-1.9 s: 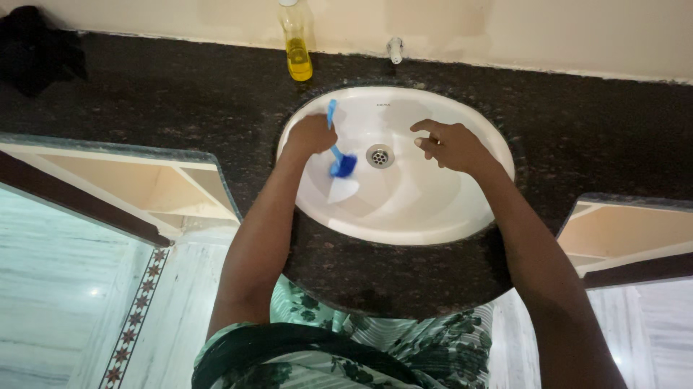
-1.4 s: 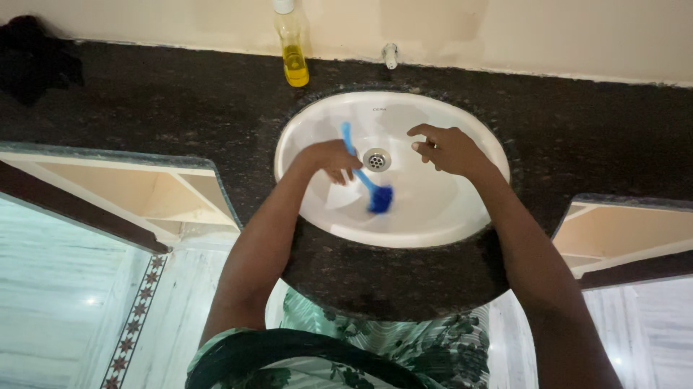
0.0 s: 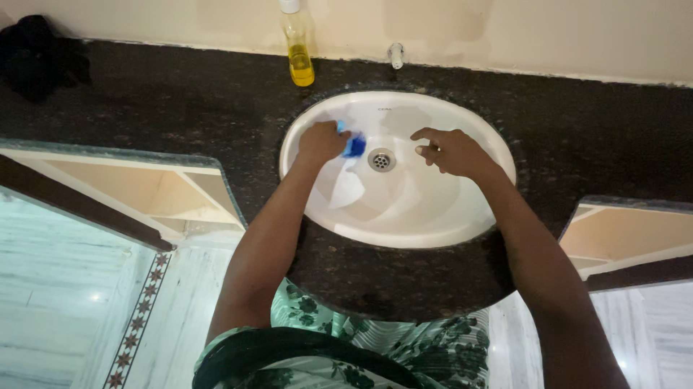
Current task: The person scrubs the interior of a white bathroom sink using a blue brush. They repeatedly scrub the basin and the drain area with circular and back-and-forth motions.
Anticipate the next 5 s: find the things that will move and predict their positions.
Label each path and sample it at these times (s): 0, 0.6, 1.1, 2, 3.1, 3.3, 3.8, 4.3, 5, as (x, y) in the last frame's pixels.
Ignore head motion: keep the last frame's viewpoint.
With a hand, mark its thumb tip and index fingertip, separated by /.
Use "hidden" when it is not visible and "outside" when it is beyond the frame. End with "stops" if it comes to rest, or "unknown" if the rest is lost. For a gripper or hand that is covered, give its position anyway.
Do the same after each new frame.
blue scrub brush: (348, 139) (350, 142) (370, 168) (361, 161) (388, 173) (400, 170) (405, 156) (413, 147) (400, 164)
left hand: (355, 137)/(338, 136) (355, 142)/(342, 139) (368, 161)/(352, 165) (368, 144)/(354, 152) (405, 160)/(384, 161) (419, 181)/(387, 172) (386, 169)/(374, 171) (385, 167)/(380, 169) (384, 169)/(381, 164)
right hand: (418, 151)/(415, 141) (418, 151)/(415, 142) (418, 152)/(415, 143) (417, 154)/(414, 144) (398, 152)/(398, 142) (401, 144)/(401, 146) (402, 165)/(410, 159) (407, 159)/(414, 153) (405, 163)/(409, 163)

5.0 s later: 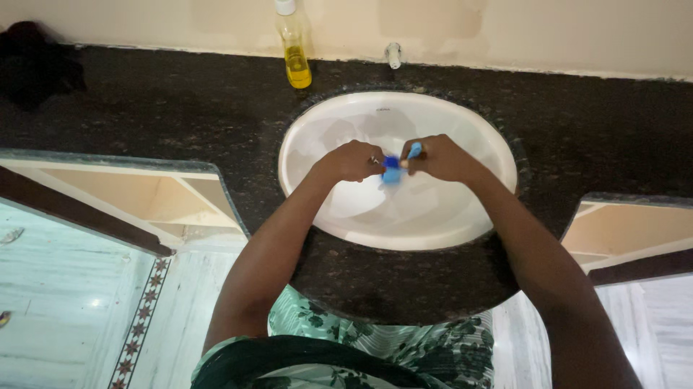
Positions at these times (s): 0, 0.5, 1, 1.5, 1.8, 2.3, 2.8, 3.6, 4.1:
blue scrub brush: (400, 165) (394, 157) (418, 147) (425, 146) (430, 181) (414, 182) (411, 167) (373, 181) (391, 175)
left hand: (384, 171)/(381, 166) (384, 172)/(379, 169) (382, 172)/(374, 173) (380, 175)/(374, 173) (380, 177)/(377, 170) (380, 178)/(379, 167) (380, 178)/(378, 168) (379, 148)/(374, 145) (378, 145)/(375, 142)
right hand: (405, 165)/(409, 165) (401, 170)/(400, 163) (411, 161)/(419, 157) (416, 158)/(436, 161) (410, 158)/(424, 173) (406, 167)/(417, 176) (408, 170)/(418, 168) (388, 182)/(380, 175) (398, 176)/(404, 175)

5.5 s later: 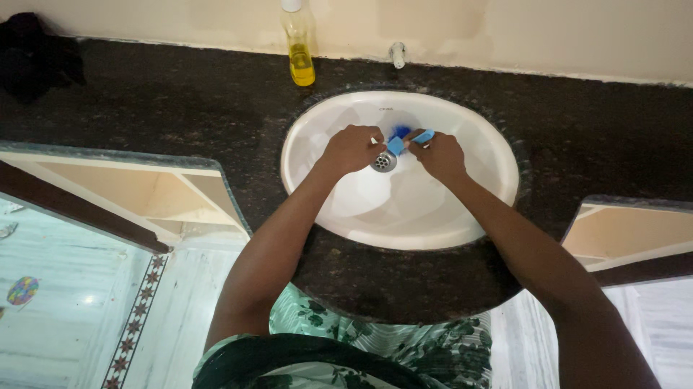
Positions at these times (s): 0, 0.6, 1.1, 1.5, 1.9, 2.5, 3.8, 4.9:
blue scrub brush: (405, 140) (411, 141) (368, 178) (390, 152) (366, 185) (401, 189) (414, 177) (388, 161)
left hand: (385, 149)/(379, 144) (384, 153)/(380, 146) (381, 139)/(378, 138) (379, 132)/(379, 135) (381, 134)/(380, 135) (381, 136)/(380, 137) (381, 138)/(379, 136) (383, 143)/(381, 141)
right hand: (408, 144)/(409, 141) (420, 133)/(421, 126) (390, 176)/(384, 175) (405, 163)/(404, 156) (391, 182)/(384, 179) (422, 181)/(420, 180) (429, 175)/(427, 173) (403, 172)/(396, 166)

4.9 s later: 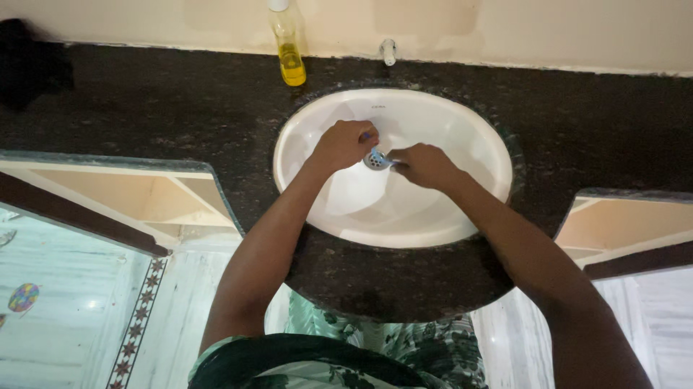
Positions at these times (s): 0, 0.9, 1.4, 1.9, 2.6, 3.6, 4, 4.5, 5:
blue scrub brush: (382, 159) (381, 167) (360, 194) (424, 151) (400, 186) (390, 181) (377, 183) (360, 183) (378, 159)
right hand: (397, 170)/(391, 164) (406, 171)/(398, 170) (394, 185)/(388, 184) (437, 173)/(438, 177) (409, 171)/(413, 173) (399, 145)/(403, 163) (387, 165)/(393, 175) (382, 185)/(375, 180) (393, 172)/(385, 167)

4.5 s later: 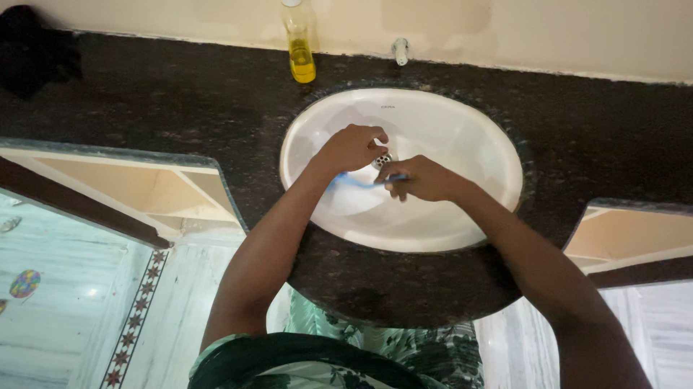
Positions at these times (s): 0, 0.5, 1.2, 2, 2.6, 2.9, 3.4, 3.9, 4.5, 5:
blue scrub brush: (366, 184) (385, 160) (396, 195) (401, 187) (378, 183) (418, 146) (385, 176) (388, 170) (355, 133) (346, 141)
left hand: (384, 151)/(382, 144) (384, 151)/(383, 144) (385, 152)/(383, 144) (385, 153)/(383, 144) (385, 153)/(384, 143) (385, 154)/(384, 143) (391, 167)/(400, 167) (390, 154)/(390, 151) (370, 131)/(360, 124) (368, 131)/(354, 127)
right hand: (389, 186)/(381, 182) (400, 173)/(392, 168) (425, 173)/(419, 178) (423, 173)/(417, 176) (410, 184)/(403, 180) (431, 159)/(431, 157) (401, 154)/(400, 147) (417, 132)/(412, 125) (412, 139)/(404, 132) (409, 142)/(403, 136)

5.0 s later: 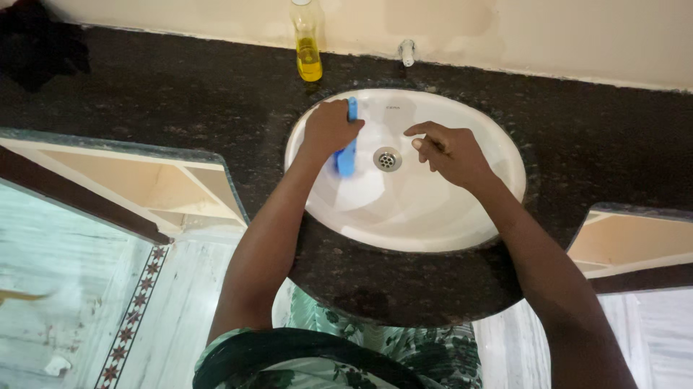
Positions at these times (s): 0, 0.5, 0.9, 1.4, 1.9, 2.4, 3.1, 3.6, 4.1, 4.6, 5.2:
blue scrub brush: (350, 140) (359, 148) (359, 132) (373, 137) (369, 137) (383, 155) (402, 178) (391, 180) (397, 168) (407, 170) (404, 192)
left hand: (372, 130)/(359, 127) (370, 133)/(357, 142) (369, 129)/(354, 128) (380, 141)/(367, 135) (373, 145)/(362, 143) (381, 151)/(376, 150) (404, 166)/(401, 170) (375, 149)/(373, 143) stops
right hand: (414, 142)/(407, 136) (412, 145)/(405, 138) (411, 147)/(404, 139) (414, 147)/(408, 139) (412, 148)/(406, 141) (416, 146)/(409, 138) (410, 151)/(409, 134) (400, 176)/(400, 173) (397, 177)/(400, 171) (408, 176)/(414, 174) (406, 192)/(406, 192)

